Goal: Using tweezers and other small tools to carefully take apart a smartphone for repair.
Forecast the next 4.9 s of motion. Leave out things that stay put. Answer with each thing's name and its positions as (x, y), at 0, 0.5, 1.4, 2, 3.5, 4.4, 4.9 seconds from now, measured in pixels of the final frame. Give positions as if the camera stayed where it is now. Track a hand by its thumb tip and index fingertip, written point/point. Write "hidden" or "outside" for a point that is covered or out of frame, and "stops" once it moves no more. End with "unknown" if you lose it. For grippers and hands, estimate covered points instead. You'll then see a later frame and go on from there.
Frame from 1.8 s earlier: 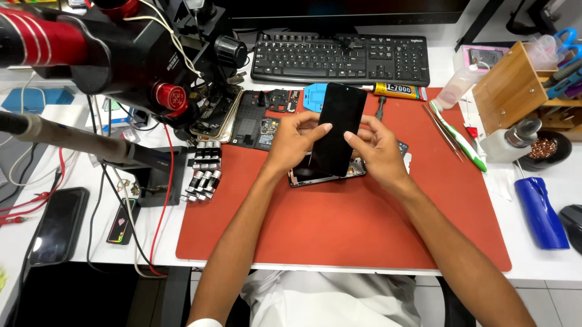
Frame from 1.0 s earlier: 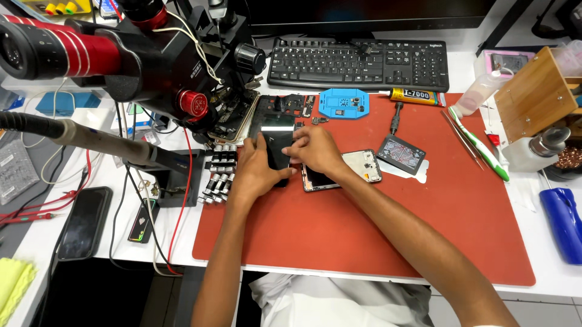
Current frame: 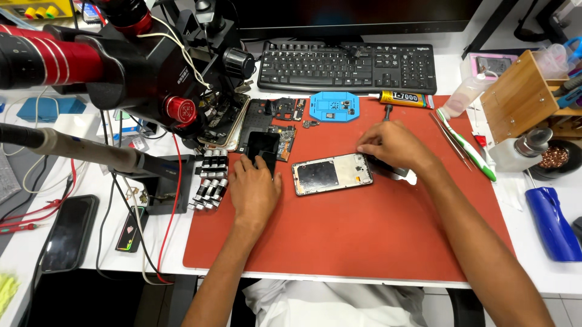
opened smartphone frame: (332, 174) (338, 173) (337, 171) (337, 172) (337, 172) (337, 168) (340, 163)
left hand: (278, 177)/(256, 159) (338, 192)/(325, 158) (340, 191)/(333, 158) (340, 191)/(333, 158) (340, 193)/(334, 158) (338, 191)/(338, 156) (338, 190)/(342, 153)
right hand: (363, 149)/(358, 144) (362, 161)/(361, 156) (368, 153)/(367, 153) (359, 157)/(355, 154) (366, 148)/(373, 155) (407, 143)/(403, 134) (408, 134)/(406, 128)

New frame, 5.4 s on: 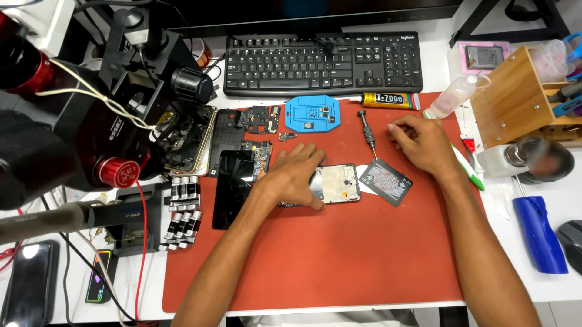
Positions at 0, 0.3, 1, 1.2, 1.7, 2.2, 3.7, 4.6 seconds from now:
metal tweezers: (435, 141) (435, 141) (435, 141) (429, 136) (431, 123) (376, 151) (352, 157) (342, 157)
right hand: (391, 129)/(389, 130) (400, 130)/(400, 130) (443, 115)/(445, 123) (423, 140)/(435, 133) (430, 118)/(444, 129) (362, 161)/(373, 149) (358, 159)/(361, 160) (349, 157)/(353, 162)

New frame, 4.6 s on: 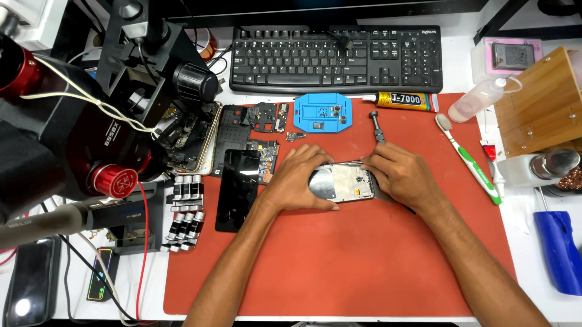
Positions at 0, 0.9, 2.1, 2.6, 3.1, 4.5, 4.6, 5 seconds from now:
left hand: (333, 209)/(335, 165) (332, 209)/(334, 148) (334, 210)/(333, 140) (333, 209)/(332, 141) (334, 210)/(334, 141) (338, 210)/(330, 167) stops

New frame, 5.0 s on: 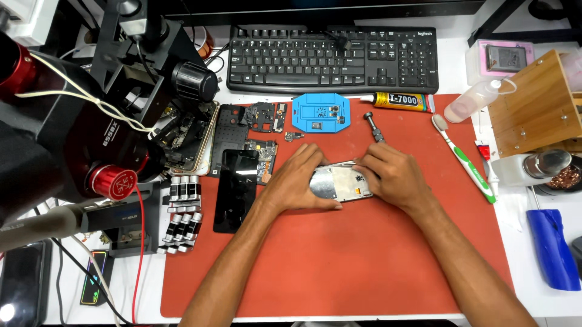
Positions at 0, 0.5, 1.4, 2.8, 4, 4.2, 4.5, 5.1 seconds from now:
metal tweezers: (352, 163) (363, 162) (371, 162) (356, 166) (361, 163) (365, 162) (381, 153) (400, 140)
left hand: (336, 210)/(327, 168) (330, 173)/(335, 157) (348, 202)/(329, 167) (317, 170)/(320, 169) (324, 160)/(321, 162) (322, 156)/(321, 157) (328, 148)/(325, 150) (334, 126)/(351, 118)
right hand: (355, 164)/(361, 169) (369, 161)/(372, 161) (376, 162)/(380, 161) (362, 168)/(365, 169) (368, 164)/(371, 167) (368, 163)/(370, 164) (379, 155)/(381, 152) (395, 140)/(399, 138)

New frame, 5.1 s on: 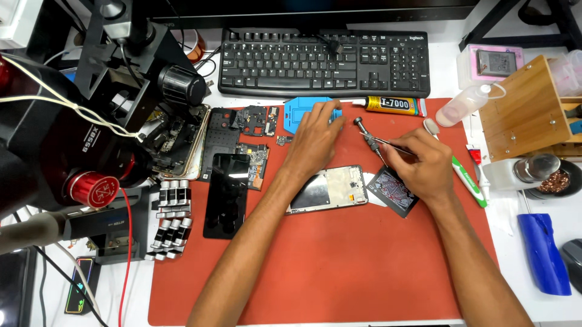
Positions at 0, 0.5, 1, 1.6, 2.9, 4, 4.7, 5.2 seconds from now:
metal tweezers: (391, 144) (376, 139) (372, 148) (404, 136) (353, 170) (330, 173) (331, 174) (341, 173)
left hand: (325, 130)/(342, 122) (318, 165)/(315, 164) (344, 144)/(349, 140) (354, 124)/(347, 123) (308, 221)/(306, 174) (308, 220)/(305, 161) stops
right hand: (386, 144)/(389, 143) (379, 145)/(381, 139) (376, 149)/(380, 146) (399, 136)/(406, 135) (358, 171)/(360, 171) (335, 175)/(338, 178) (337, 175)/(342, 178) (344, 172)/(352, 175)

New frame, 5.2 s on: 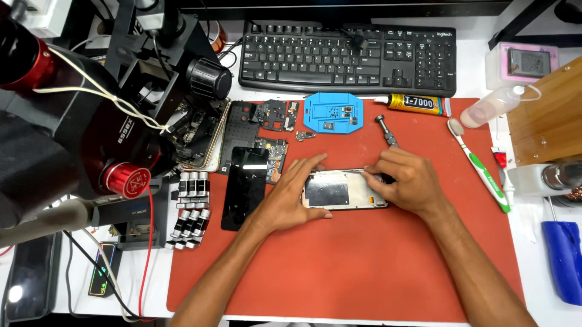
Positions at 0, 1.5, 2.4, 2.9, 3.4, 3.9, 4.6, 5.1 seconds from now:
metal tweezers: (362, 171) (346, 172) (336, 172) (335, 172) (336, 172) (336, 172) (341, 177) (349, 181)
left hand: (326, 217)/(327, 158) (327, 218)/(327, 159) (327, 216)/(306, 171) (318, 219)/(303, 173) (317, 217)/(303, 170) (317, 217)/(304, 171) (322, 206)/(307, 170) (313, 179)/(322, 178)
right hand: (366, 170)/(373, 174) (352, 172)/(357, 175) (340, 173)/(346, 177) (342, 172)/(347, 176) (343, 173)/(348, 174) (340, 173)/(344, 177) (344, 175)/(347, 175) (346, 180)/(347, 179)

